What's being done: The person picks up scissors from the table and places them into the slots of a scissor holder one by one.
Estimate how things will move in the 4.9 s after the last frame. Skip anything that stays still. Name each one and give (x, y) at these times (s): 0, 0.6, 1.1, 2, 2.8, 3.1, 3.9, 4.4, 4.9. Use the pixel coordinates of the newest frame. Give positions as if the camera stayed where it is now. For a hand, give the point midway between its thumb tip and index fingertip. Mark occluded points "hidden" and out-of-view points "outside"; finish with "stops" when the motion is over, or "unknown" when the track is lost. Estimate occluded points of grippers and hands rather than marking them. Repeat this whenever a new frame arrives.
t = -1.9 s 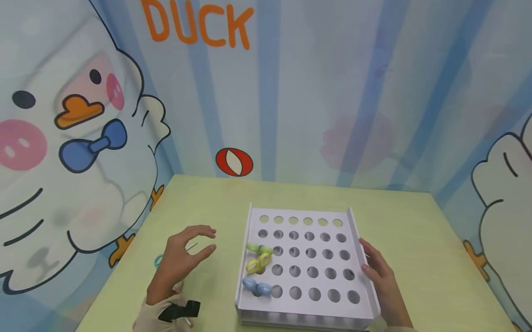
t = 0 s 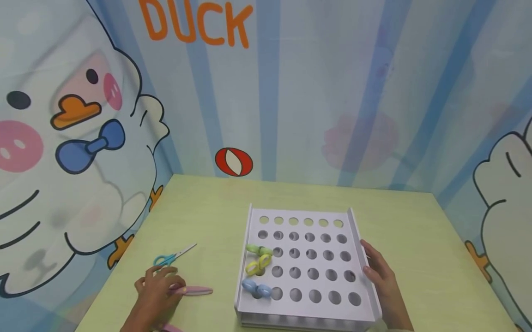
pink scissors: (180, 290) (188, 288) (195, 280) (194, 251) (228, 219) (242, 214) (256, 221) (260, 226) (261, 226)
left hand: (191, 280) (197, 281) (201, 272) (202, 242) (233, 214) (244, 209) (256, 216) (261, 222) (261, 223)

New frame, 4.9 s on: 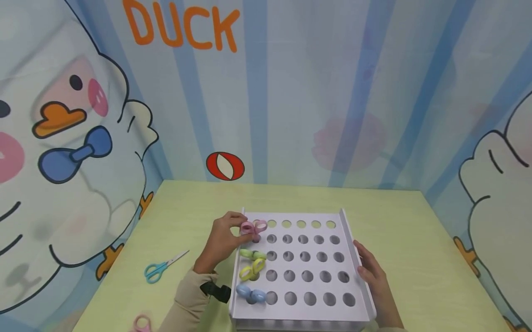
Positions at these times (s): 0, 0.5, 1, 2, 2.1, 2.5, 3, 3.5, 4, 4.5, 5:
teal-handled scissors: (165, 266) (165, 266) (165, 266) (166, 263) (166, 262) (165, 264) (166, 264) (166, 265) (170, 259) (170, 243) (186, 233)
left hand: (254, 226) (257, 226) (227, 216) (177, 246) (177, 250) (174, 255) (173, 259) (174, 259) (176, 253) (177, 236) (192, 227)

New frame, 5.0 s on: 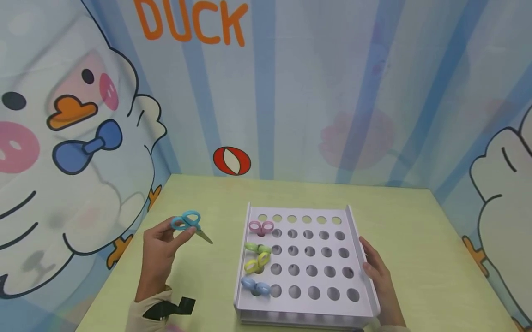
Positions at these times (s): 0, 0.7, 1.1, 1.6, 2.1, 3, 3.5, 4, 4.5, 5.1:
teal-handled scissors: (194, 226) (243, 238) (282, 257) (303, 276) (298, 281) (299, 290) stops
pink scissors: (170, 327) (170, 327) (170, 327) (170, 327) (170, 327) (170, 327) (170, 327) (170, 327) (170, 327) (170, 309)
left hand: (199, 220) (243, 232) (279, 249) (298, 268) (293, 273) (248, 256) (231, 254) (205, 265) (174, 303) (174, 303)

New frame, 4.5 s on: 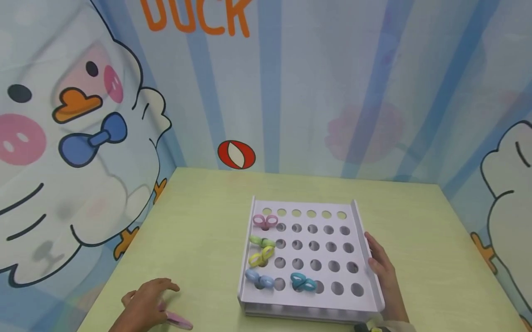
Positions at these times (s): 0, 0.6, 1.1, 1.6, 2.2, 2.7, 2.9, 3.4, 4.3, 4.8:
pink scissors: (167, 315) (170, 303) (169, 301) (179, 284) (196, 270) (216, 261) (218, 254) (248, 247) (300, 250) (306, 256)
left hand: (179, 295) (179, 295) (184, 293) (189, 275) (205, 257) (214, 249) (216, 242) (242, 235) (293, 242) (297, 245)

